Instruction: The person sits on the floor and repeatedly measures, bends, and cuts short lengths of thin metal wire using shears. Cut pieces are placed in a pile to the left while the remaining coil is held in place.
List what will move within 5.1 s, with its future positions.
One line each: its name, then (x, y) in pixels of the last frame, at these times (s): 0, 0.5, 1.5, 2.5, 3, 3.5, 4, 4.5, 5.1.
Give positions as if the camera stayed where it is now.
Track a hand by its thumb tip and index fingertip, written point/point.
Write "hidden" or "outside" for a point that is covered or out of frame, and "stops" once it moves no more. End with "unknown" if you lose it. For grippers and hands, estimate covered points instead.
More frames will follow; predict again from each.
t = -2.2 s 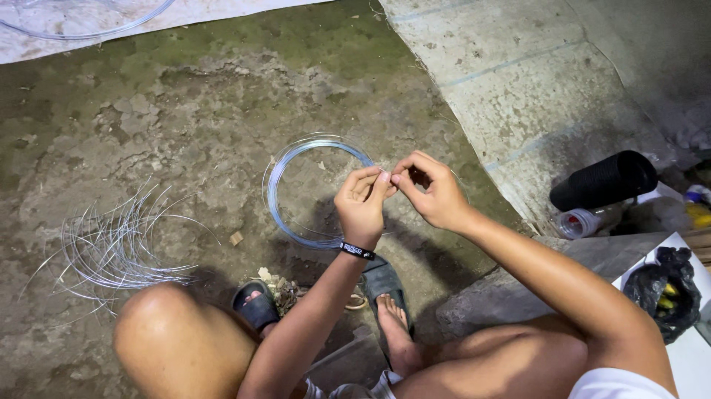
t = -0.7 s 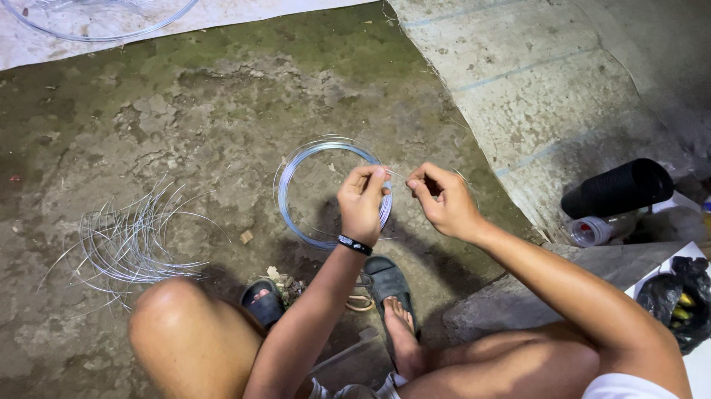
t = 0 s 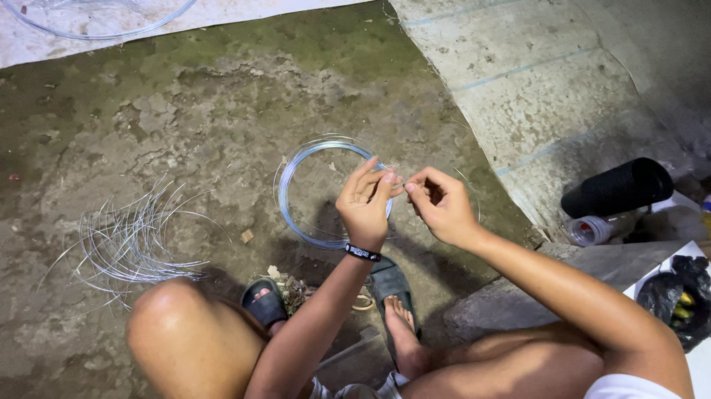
thin metal wire strand: (402, 183) (402, 183) (401, 184) (387, 179) (397, 171) (395, 176) (371, 180) (359, 182) (344, 176)
left hand: (388, 177)/(378, 159) (389, 178)/(382, 162) (390, 180)/(383, 165) (349, 163)/(340, 150) (350, 147)/(331, 121) (392, 177)/(386, 180) (351, 176)/(345, 178) (352, 182)/(348, 181) (325, 176)/(320, 177)
right hand: (409, 188)/(409, 192) (408, 188)/(406, 191) (410, 191)/(407, 189) (412, 199)/(409, 207) (426, 187)/(426, 196) (398, 183)/(399, 192) (396, 184)/(396, 193) (367, 184)/(366, 190) (371, 178)/(372, 186)

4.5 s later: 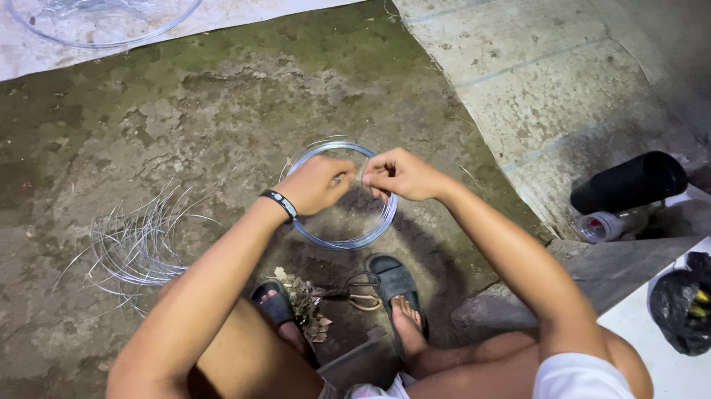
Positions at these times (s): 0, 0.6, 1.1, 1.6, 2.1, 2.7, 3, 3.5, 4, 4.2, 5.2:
metal shears: (347, 293) (347, 293) (347, 293) (347, 293) (347, 293) (347, 293) (347, 293) (347, 293) (347, 293) (347, 293) (332, 291)
thin metal wire strand: (359, 180) (344, 173) (354, 178) (353, 186) (351, 186) (348, 190) (351, 189) (348, 195) (333, 190) (331, 189) (329, 180)
left hand: (351, 180)/(347, 178) (322, 175)/(319, 176) (342, 182)/(338, 180) (349, 192)/(346, 188) (340, 187)/(336, 186) (340, 191)/(335, 192) (348, 194)/(344, 192) (340, 197)/(341, 199) (330, 191)/(328, 191) (327, 192)/(326, 193) (322, 184)/(321, 184)
right hand: (367, 181)/(367, 187) (372, 175)/(373, 182) (365, 180)/(365, 186) (357, 191)/(358, 195) (361, 184)/(362, 192) (355, 190)/(358, 196) (355, 195)/(356, 199) (351, 197)/(353, 200) (359, 283)/(347, 256) (377, 294)/(361, 273) (367, 283)/(355, 270)

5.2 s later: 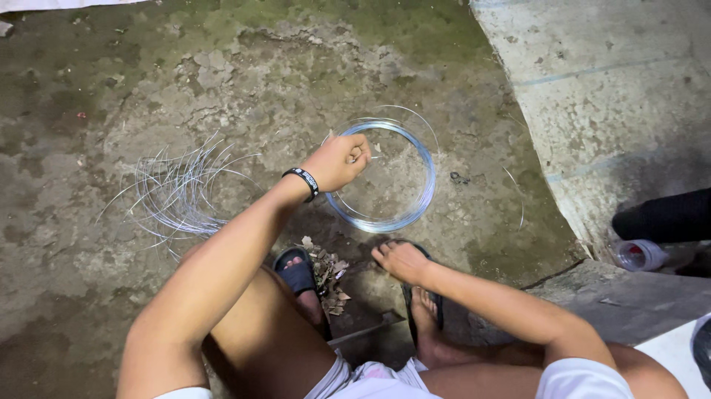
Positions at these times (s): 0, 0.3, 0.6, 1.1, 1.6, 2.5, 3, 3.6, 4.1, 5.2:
metal shears: (372, 265) (379, 234) (384, 189) (383, 187) (390, 175) (392, 175) (394, 177) (398, 176) (438, 164) (439, 165)
thin metal wire strand: (372, 156) (369, 148) (359, 138) (363, 139) (374, 153) (381, 155) (384, 156) (384, 154) (397, 163) (406, 168)
left hand: (364, 159)/(363, 159) (359, 151)/(358, 151) (353, 139)/(351, 142) (354, 140)/(352, 140) (367, 154)/(365, 153) (375, 157)/(372, 155) (379, 157)/(377, 155) (377, 156)/(375, 154) (392, 168)/(390, 163) (400, 171)/(398, 168)
right hand: (387, 265)/(377, 251) (378, 253)/(375, 242) (381, 190)/(370, 197) (388, 181)/(368, 191) (391, 187)/(373, 179) (383, 205)/(378, 170) (385, 206)/(377, 173) (387, 192)/(381, 174) (407, 170)/(404, 168) (411, 167)/(411, 168)

